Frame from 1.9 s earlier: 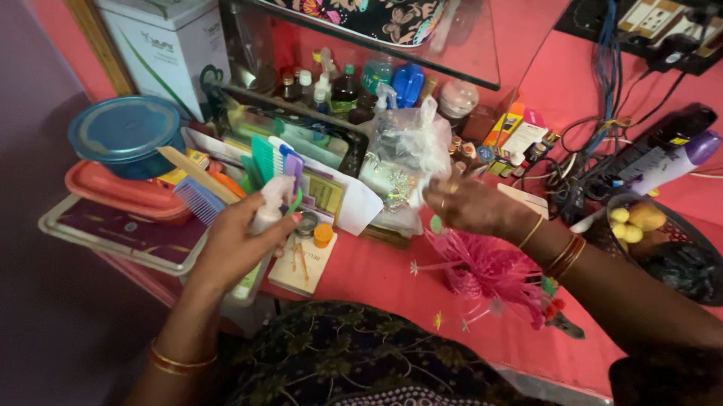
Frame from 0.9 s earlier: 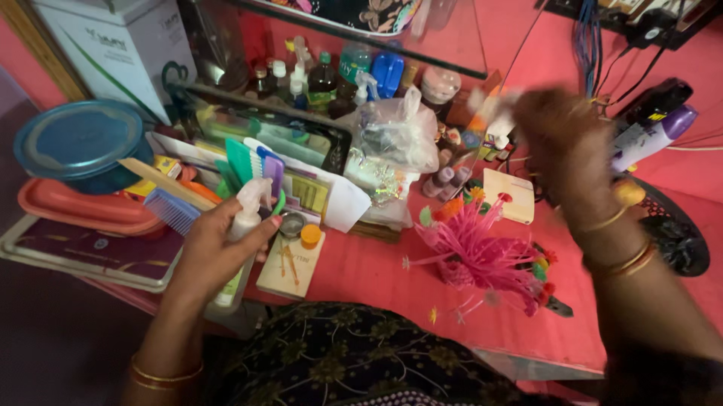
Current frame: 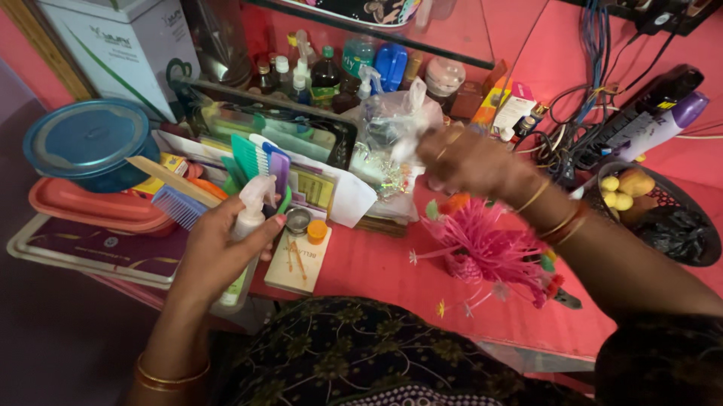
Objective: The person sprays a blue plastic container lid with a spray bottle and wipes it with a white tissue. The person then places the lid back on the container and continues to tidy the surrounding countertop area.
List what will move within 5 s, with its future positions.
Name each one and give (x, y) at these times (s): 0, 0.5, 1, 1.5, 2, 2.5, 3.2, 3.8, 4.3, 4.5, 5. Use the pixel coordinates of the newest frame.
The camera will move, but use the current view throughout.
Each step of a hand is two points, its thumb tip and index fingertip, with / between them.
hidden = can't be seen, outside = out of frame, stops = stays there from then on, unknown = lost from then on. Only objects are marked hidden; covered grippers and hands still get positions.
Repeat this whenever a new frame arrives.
small white spray bottle: (244, 235) (252, 236) (254, 237) (253, 234) (238, 237) (235, 238) (219, 249) (236, 265) (327, 282) (351, 293) (365, 330)
crumpled white tissue: (407, 149) (387, 188) outside (314, 5) (252, 17) hidden hidden outside (403, 170) (460, 56) (452, 125)
left hand: (281, 221)/(277, 204) (288, 222)/(287, 200) (292, 223)/(286, 195) (292, 218)/(285, 197) (274, 220)/(268, 199) (272, 223)/(259, 202) (258, 230)/(247, 219) (276, 246)/(265, 229) (364, 264)/(345, 245) (386, 278)/(364, 258) (401, 308)/(371, 291)
right hand: (431, 181)/(442, 174) (407, 195)/(401, 183) (412, 61)/(405, 40) outside (301, 53)/(292, 38) outside unknown

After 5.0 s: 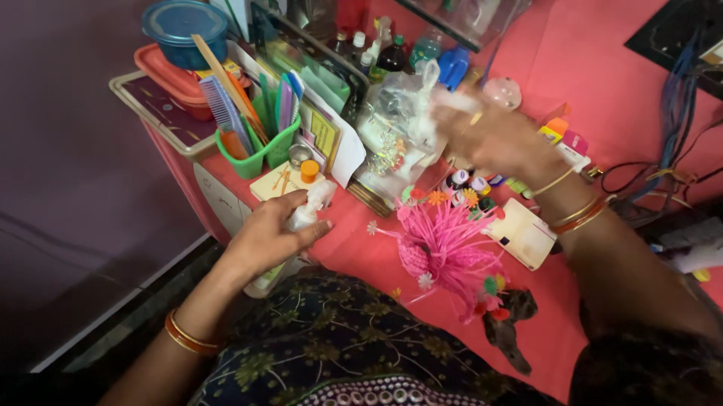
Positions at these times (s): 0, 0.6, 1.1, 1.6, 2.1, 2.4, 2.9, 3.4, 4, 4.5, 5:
small white spray bottle: (293, 231) (286, 238) (279, 239) (289, 234) (287, 238) (289, 239) stops
crumpled white tissue: (450, 105) (411, 136) (393, 164) (374, 166) (408, 125) (437, 90) (406, 147) (405, 157) (411, 141) (442, 32) (352, 183)
left hand: (328, 227)/(317, 210) (320, 233)/(313, 219) (313, 231)/(306, 222) (321, 228)/(312, 217) (318, 231)/(308, 217) (322, 233)/(311, 221) (328, 234)/(314, 218) (329, 234)/(318, 224) (331, 233)/(319, 222) (331, 234)/(319, 216) (327, 234)/(314, 218)
right hand: (458, 138)/(438, 122) (429, 156)/(427, 156) (405, 177)/(404, 177) (386, 180)/(384, 178) (385, 197)/(386, 196) (445, 122)/(439, 119) (420, 164)/(419, 169) (421, 168)/(418, 167) (430, 153)/(427, 151) (436, 81)/(433, 74) (368, 189)/(373, 192)

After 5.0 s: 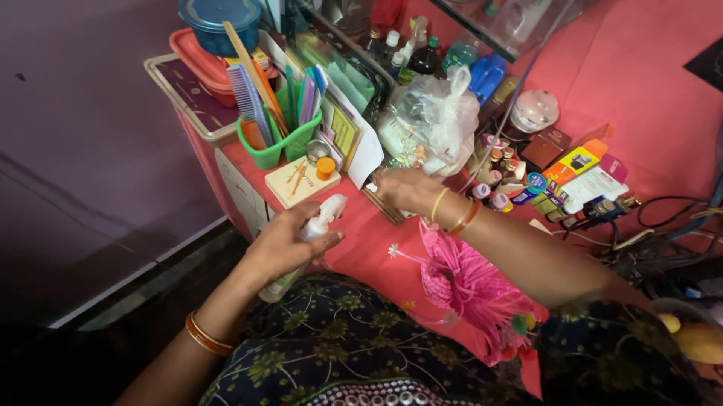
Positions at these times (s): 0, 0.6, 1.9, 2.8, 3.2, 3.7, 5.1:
small white spray bottle: (305, 240) (302, 245) (382, 202) (343, 253) (328, 251) (333, 245) (284, 168)
crumpled white tissue: (373, 186) hidden hidden outside (371, 109) (536, 14) outside
left hand: (340, 238)/(329, 220) (335, 242)/(327, 225) (421, 204)/(412, 178) (379, 255)/(375, 218) (363, 252)/(358, 218) (367, 249)/(364, 217) (313, 166)/(315, 146)
right hand: (388, 195)/(392, 198) (422, 199)/(425, 199) (418, 184)/(411, 178) outside (383, 145)/(375, 128) (511, 83)/(512, 40) (309, 24)/(302, 11)

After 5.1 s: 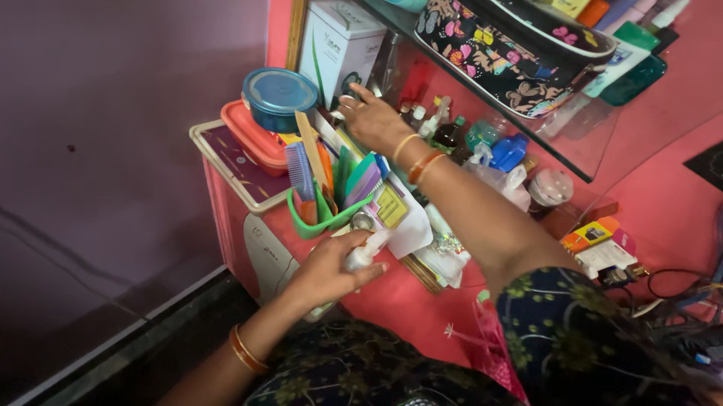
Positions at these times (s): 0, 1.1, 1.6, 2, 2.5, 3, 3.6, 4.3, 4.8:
small white spray bottle: (350, 270) (389, 282) (396, 289) (408, 300) (402, 296) (393, 291) (369, 270) (371, 270) (383, 279)
crumpled white tissue: (341, 106) (528, 189) (533, 265) (630, 194) (525, 196) (436, 222) (433, 265) (471, 274) (509, 222)
left hand: (382, 271)/(377, 247) (420, 293)/(424, 273) (425, 303)/(433, 278) (436, 314)/(444, 289) (431, 310)/(436, 284) (425, 305)/(426, 279) (399, 278)/(402, 253) (401, 280)/(407, 254) (413, 291)/(413, 271)
right hand: (357, 127)/(350, 115) (555, 231)/(544, 198) (550, 300)/(546, 285) (627, 252)/(630, 217) (542, 237)/(537, 211) (448, 251)/(436, 223) (441, 290)/(439, 284) (483, 294)/(488, 293) (517, 261)/(509, 224)

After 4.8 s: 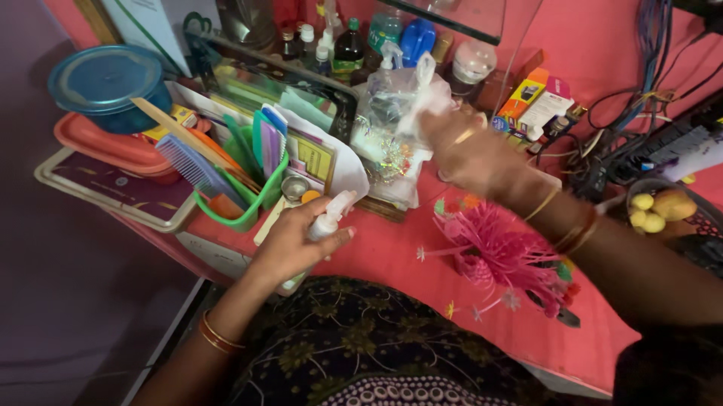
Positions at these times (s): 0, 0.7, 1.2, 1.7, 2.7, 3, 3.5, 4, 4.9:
crumpled white tissue: (425, 115) (378, 144) hidden hidden outside (507, 71) (468, 189) (465, 183) (437, 175)
right hand: (447, 154)/(426, 117) (401, 160)/(377, 135) (461, 15)/outside outside (525, 23)/outside (501, 109)/(486, 85) (491, 195)/(476, 189) (483, 198)/(480, 159) (423, 198)/(446, 159)

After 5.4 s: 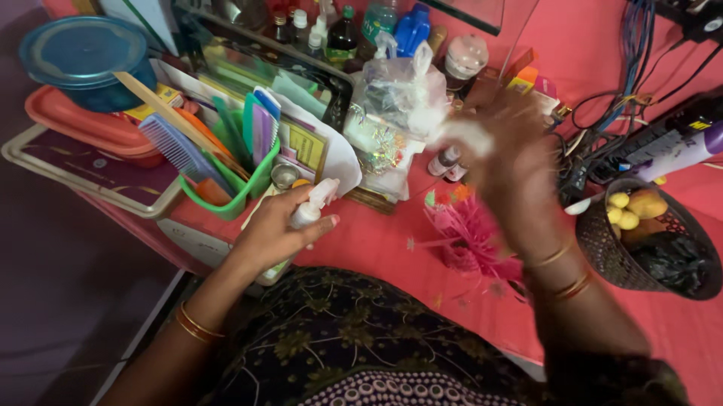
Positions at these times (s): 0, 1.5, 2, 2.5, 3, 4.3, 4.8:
small white spray bottle: (298, 226) (294, 226) (309, 230) (317, 238) (309, 257) (254, 294) (226, 309)
crumpled white tissue: (452, 131) (369, 126) (407, 179) (400, 134) hidden (209, 65) outside
left hand: (336, 224)/(331, 198) (328, 221)/(320, 191) (344, 228)/(337, 199) (352, 235)/(343, 203) (346, 250)/(330, 214) (289, 271)/(269, 244) (252, 278)/(233, 258)
right hand: (448, 139)/(449, 137) (400, 127)/(392, 115) (425, 176)/(421, 164) (423, 145)/(425, 144) outside (220, 69)/(214, 63) outside

